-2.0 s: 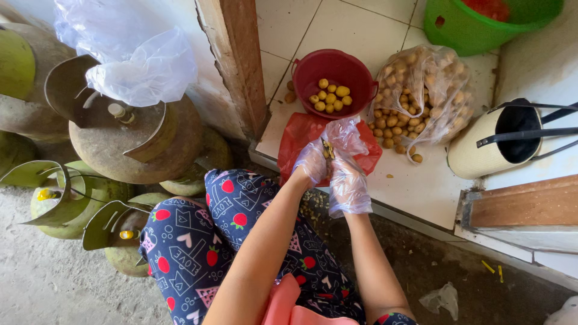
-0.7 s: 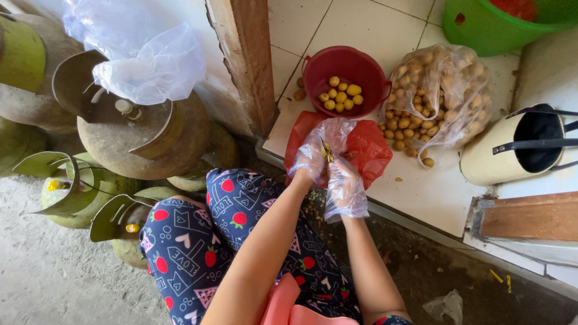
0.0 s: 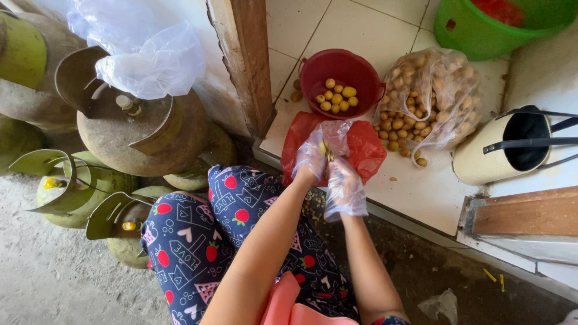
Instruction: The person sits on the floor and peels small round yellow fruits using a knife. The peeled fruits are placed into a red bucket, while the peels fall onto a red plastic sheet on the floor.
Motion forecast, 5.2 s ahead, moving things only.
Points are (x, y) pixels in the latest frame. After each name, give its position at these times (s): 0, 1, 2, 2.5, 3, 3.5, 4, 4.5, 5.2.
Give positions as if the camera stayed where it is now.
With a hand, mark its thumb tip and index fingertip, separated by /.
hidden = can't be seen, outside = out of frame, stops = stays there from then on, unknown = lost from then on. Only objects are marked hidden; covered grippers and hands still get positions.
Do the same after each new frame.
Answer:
small yellow potato-like fruit: (323, 148) (326, 150) (331, 146) (331, 152) (331, 149) (330, 151) (328, 152) (331, 158) (328, 161)
left hand: (319, 144)/(321, 141) (321, 149)/(322, 146) (329, 146)/(326, 147) (338, 157)/(331, 145) (328, 149)/(327, 134) (320, 142)/(317, 148) (321, 144)/(321, 153) (324, 155)/(323, 156) (324, 153)/(325, 146)

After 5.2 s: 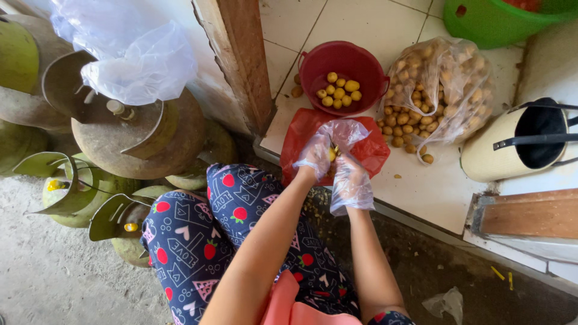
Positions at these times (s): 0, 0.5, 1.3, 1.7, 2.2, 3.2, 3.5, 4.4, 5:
small yellow potato-like fruit: (331, 154) (340, 145) (332, 144) (328, 149) (328, 148) (330, 149) (324, 145) (324, 142) (331, 149)
small peeling knife: (337, 151) (346, 143) (333, 149) (334, 152) (331, 150) (331, 151) (327, 156) (327, 155) (334, 151)
left hand: (328, 146)/(329, 139) (333, 141)/(338, 152) (325, 133)/(335, 148) (323, 135)/(335, 144) (328, 142)/(332, 136) (327, 142)/(327, 139) stops
right hand: (337, 160)/(338, 155) (347, 153)/(346, 149) (338, 159)/(333, 152) (337, 160)/(335, 157) (335, 157)/(335, 154) (337, 162)/(338, 156) (333, 164)/(331, 150) (332, 163)/(328, 151) (336, 159)/(333, 148)

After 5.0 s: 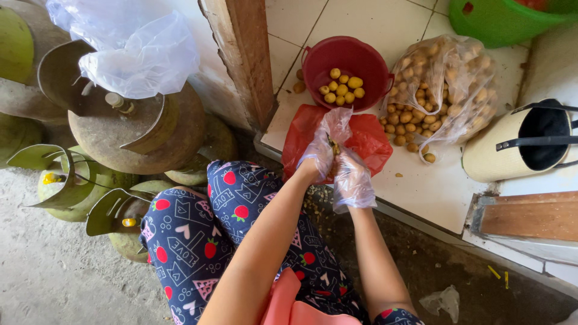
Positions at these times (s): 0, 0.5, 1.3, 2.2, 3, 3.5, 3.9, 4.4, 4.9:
small peeling knife: (337, 150) (348, 149) (338, 148) (334, 151) (337, 151) (343, 151) (339, 152) (337, 154) (351, 150)
left hand: (329, 141)/(327, 138) (333, 141)/(337, 143) (324, 134)/(336, 146) (331, 137)/(332, 131) (327, 137)/(331, 133) (325, 140)/(330, 139) (324, 140)/(326, 136) (323, 143)/(322, 133) (333, 133)/(341, 138)
right hand: (339, 158)/(336, 147) (347, 155)/(350, 150) (339, 162)/(342, 146) (338, 162)/(337, 152) (341, 162)/(340, 157) (344, 160)/(345, 154) (341, 162)/(340, 154) (339, 163)/(338, 152) (348, 158)/(349, 155)

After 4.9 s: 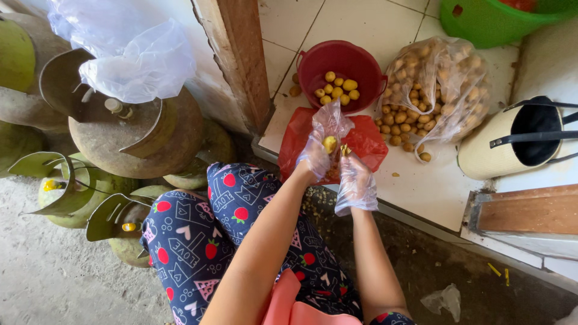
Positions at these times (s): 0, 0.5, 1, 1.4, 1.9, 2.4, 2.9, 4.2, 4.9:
small peeling knife: (345, 151) (337, 151) (339, 149) (344, 146) (330, 152) (339, 150) (342, 149) (327, 152) (329, 153)
left hand: (328, 134)/(336, 140) (339, 150)/(341, 147) (327, 131)/(339, 150) (335, 150)/(342, 149) (322, 129)/(334, 141) (331, 145)/(334, 139) (325, 131)/(334, 134) (332, 152)/(334, 145) (335, 146)/(342, 151)
right hand: (343, 159)/(344, 156) (341, 164)/(338, 157) (343, 158)/(340, 150) (345, 156)/(346, 154) (336, 163)/(333, 148) (339, 157)/(340, 151) (340, 162)/(338, 155) (333, 162)/(330, 146) (333, 160)/(331, 146)

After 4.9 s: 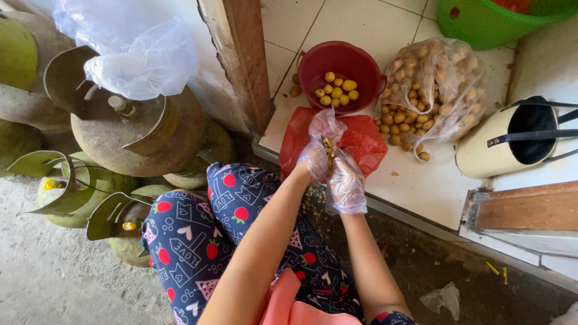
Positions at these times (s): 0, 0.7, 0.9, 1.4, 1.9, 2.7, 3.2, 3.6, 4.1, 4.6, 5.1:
small yellow potato-like fruit: (328, 144) (321, 143) (323, 141) (325, 142) (323, 143) (330, 149) (330, 149) (335, 153) (333, 144) stops
small peeling knife: (330, 152) (337, 149) (325, 149) (327, 148) (324, 151) (333, 155) (332, 153) (342, 150) (332, 155) (330, 154) (336, 152)
left hand: (335, 146)/(341, 151) (317, 132)/(322, 138) (320, 137)/(317, 136) (323, 143)/(323, 140) (322, 145)/(323, 147) (324, 133)/(333, 155) (328, 145)/(330, 145) (335, 150)/(340, 147) (322, 126)/(337, 144) (331, 141)/(338, 149) (332, 142)/(341, 147)
right hand: (333, 159)/(332, 145) (338, 158)/(339, 147) (331, 161)/(329, 146) (331, 156)/(330, 144) (329, 162)/(328, 149) (336, 163)/(336, 150) (336, 160)/(334, 151) (343, 158)/(344, 151) (338, 165)/(337, 150) stops

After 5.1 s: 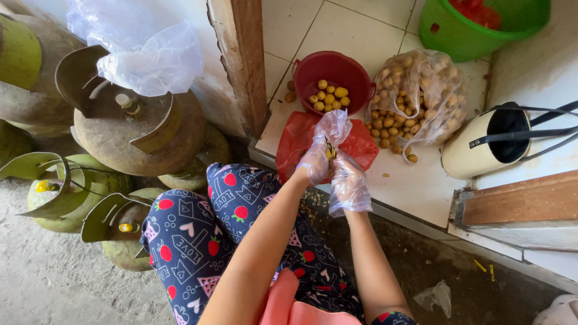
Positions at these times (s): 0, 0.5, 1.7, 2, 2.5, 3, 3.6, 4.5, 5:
left hand: (328, 145)/(337, 150) (327, 145)/(334, 147) (332, 164)/(332, 146) (329, 157)/(328, 148) (322, 144)/(328, 139) (316, 137)/(318, 136) (319, 143)/(321, 137) (311, 152)/(306, 145) (324, 141)/(323, 146)

